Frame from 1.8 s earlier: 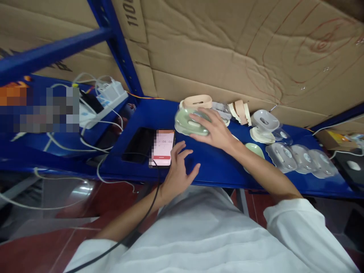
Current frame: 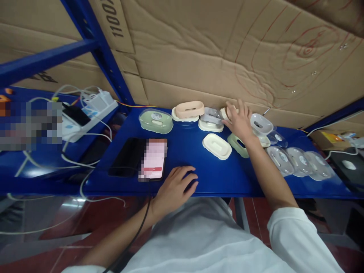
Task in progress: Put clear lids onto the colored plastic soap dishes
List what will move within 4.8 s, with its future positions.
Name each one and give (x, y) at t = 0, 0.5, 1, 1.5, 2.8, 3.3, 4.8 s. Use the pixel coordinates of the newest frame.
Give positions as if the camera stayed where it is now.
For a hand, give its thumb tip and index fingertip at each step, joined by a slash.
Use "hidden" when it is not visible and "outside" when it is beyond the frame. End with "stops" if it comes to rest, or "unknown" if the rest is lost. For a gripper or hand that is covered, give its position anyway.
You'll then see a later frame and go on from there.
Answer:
gray soap dish: (212, 116) (210, 117) (210, 121) (219, 142) (202, 169) (201, 169) (199, 165)
cream soap dish tray: (217, 146) (217, 146) (217, 146) (207, 145) hidden hidden hidden
cream soap dish tray: (211, 126) (211, 126) (211, 126) (211, 126) (211, 126) (211, 126) (200, 135)
clear lid with sticker: hidden hidden hidden hidden hidden (216, 122) (200, 164)
left hand: (195, 182)/(198, 179) (195, 182)/(198, 180) (195, 182)/(199, 176) (195, 181)/(198, 175) (198, 183)/(197, 174) (198, 183)/(198, 170) (192, 178)/(197, 176)
right hand: (223, 120)/(226, 104) (220, 119)/(216, 110) (215, 126)/(217, 124) (217, 152)/(216, 146) (217, 132)/(217, 121) (225, 121)/(221, 118) (207, 144)/(205, 135)

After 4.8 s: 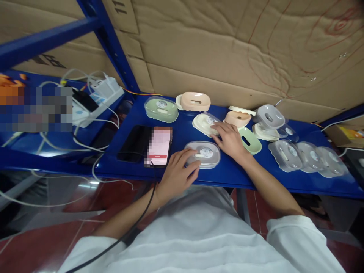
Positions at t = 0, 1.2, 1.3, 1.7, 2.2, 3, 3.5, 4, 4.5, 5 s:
gray soap dish: (202, 155) (195, 130) stops
green soap dish: (250, 140) (250, 140) (250, 140) (250, 140) (243, 151) (208, 166) (209, 165) (204, 160) (205, 157) (204, 137)
peach soap dish: (195, 101) (195, 101) (195, 101) (195, 101) (195, 101) (195, 101) (195, 101) (195, 101) (207, 107) (249, 152)
cream soap dish tray: (205, 124) (220, 149) (221, 152) (213, 173) (211, 167) hidden hidden hidden hidden hidden
clear lid with sticker: (204, 153) (196, 128) stops
clear lid with sticker: (210, 121) hidden hidden (223, 143) (219, 140) (227, 146) (209, 163) (204, 158) (204, 155) (203, 134)
left hand: (195, 167)/(200, 165) (200, 153)/(210, 145) (208, 166)/(211, 160) (200, 180)/(200, 179) (198, 176)/(204, 169) (198, 178)/(203, 172) (201, 178)/(203, 157) (197, 172)/(202, 161) (198, 168)/(201, 161) (202, 157)/(205, 140)
right hand: (211, 134)/(210, 125) (227, 159)/(220, 149) (228, 159)/(227, 146) (223, 151)/(218, 138) (242, 170)/(240, 157) (228, 158)/(232, 143) (214, 181)/(212, 164) (216, 175)/(211, 156) (209, 117)/(205, 114) (242, 163)/(237, 155)

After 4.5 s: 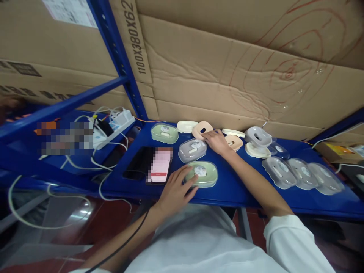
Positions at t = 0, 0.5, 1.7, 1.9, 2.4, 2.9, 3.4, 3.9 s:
green soap dish: (202, 174) (201, 156) stops
peach soap dish: (202, 130) (238, 168) (230, 162) (230, 162) (230, 169) (207, 178) (206, 177) (205, 175)
cream soap dish tray: (223, 149) (223, 149) (219, 152) (211, 170) (209, 182) hidden hidden hidden
cream soap dish tray: (234, 133) (234, 133) (234, 133) (234, 133) (234, 133) (234, 133) (230, 132) (225, 149)
clear lid with sticker: (201, 172) (200, 154) stops
left hand: (195, 185)/(198, 178) (199, 175)/(201, 158) (205, 192)/(211, 179) (209, 201)/(211, 184) (205, 198)/(205, 181) (205, 199)/(209, 176) (203, 194)/(208, 177) (202, 194)/(202, 167)
right hand: (205, 138)/(202, 136) (236, 180)/(232, 172) (221, 160)/(221, 161) (210, 195)/(206, 191) (231, 184)/(229, 175) (209, 198)/(202, 189) (234, 141)/(233, 133) (223, 160)/(220, 153)

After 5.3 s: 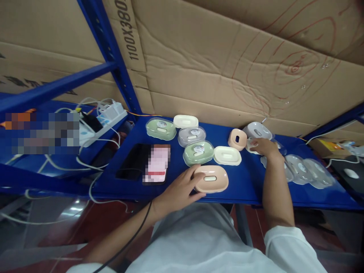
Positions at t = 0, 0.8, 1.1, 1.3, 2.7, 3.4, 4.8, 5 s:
peach soap dish: (210, 179) (210, 180) (210, 178) (208, 177) (217, 179) (218, 174) (226, 165) (226, 165)
cream soap dish tray: (227, 155) (227, 155) (227, 155) (227, 155) (227, 155) (227, 152) (217, 141) (217, 141)
clear lid with sticker: hidden (215, 171) (212, 175) (208, 175) (217, 177) (219, 171) (227, 163) (227, 163)
left hand: (202, 193)/(206, 177) (204, 195)/(202, 162) (204, 193)/(204, 164) (204, 192)/(203, 165) (215, 192)/(215, 173) (208, 186)/(215, 180) (197, 177)/(203, 162) (198, 178)/(203, 162)
right hand: (251, 148)/(252, 145) (231, 170)/(230, 159) (223, 178)/(220, 165) (212, 191)/(208, 173) (227, 180)/(221, 166) (232, 164)/(228, 155) (212, 128)/(206, 123) (200, 128)/(191, 118)

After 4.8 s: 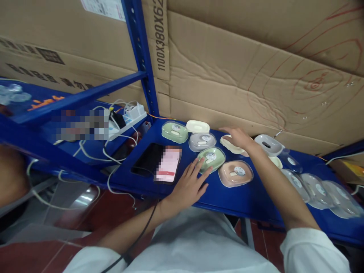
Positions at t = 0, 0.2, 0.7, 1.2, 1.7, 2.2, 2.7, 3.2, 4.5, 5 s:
peach soap dish: (235, 174) (235, 174) (235, 174) (235, 174) (235, 174) (235, 174) (235, 174) (234, 175) (239, 165) (239, 165)
cream soap dish tray: (198, 127) (197, 128) (215, 129) (224, 136) stops
clear lid with sticker: (237, 172) (237, 172) (237, 172) (237, 172) (237, 172) (237, 172) (237, 172) (235, 173) (240, 163) (240, 163)
clear lid with sticker: hidden hidden (197, 128) (197, 128) (201, 130) (206, 126) (245, 167) (211, 175) (215, 183) (216, 183)
left hand: (205, 183)/(212, 169) (205, 184)/(212, 169) (205, 183)/(212, 169) (205, 184)/(213, 169) (206, 186)/(213, 169) (205, 185)/(212, 170) (209, 188)/(211, 167) (206, 186)/(210, 175) (210, 196)/(212, 185) (209, 195)/(213, 184)
right hand: (223, 137)/(218, 130) (211, 135)/(203, 125) (224, 133)/(223, 132) (218, 132)/(212, 128) (208, 138)/(205, 132) (213, 122)/(210, 127) (250, 179)/(252, 166) (234, 176)/(231, 165) unknown

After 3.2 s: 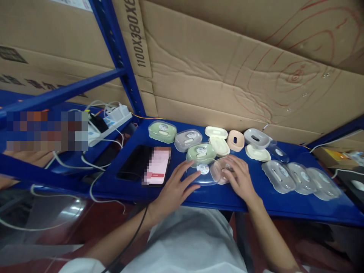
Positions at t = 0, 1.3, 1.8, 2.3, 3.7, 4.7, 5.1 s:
peach soap dish: (224, 171) (224, 159) stops
peach soap dish: (235, 140) (235, 140) (235, 140) (235, 132) (211, 139) (231, 188) (220, 182)
cream soap dish tray: (219, 146) hidden (226, 142) (226, 139) hidden hidden hidden
clear lid with sticker: (225, 168) (225, 157) stops
clear lid with sticker: (201, 173) (206, 180) stops
left hand: (197, 185)/(200, 173) (202, 193)/(204, 182) (201, 193)/(205, 181) (201, 192)/(205, 181) (201, 192)/(204, 181) (195, 185)/(188, 162) (206, 206)/(207, 185)

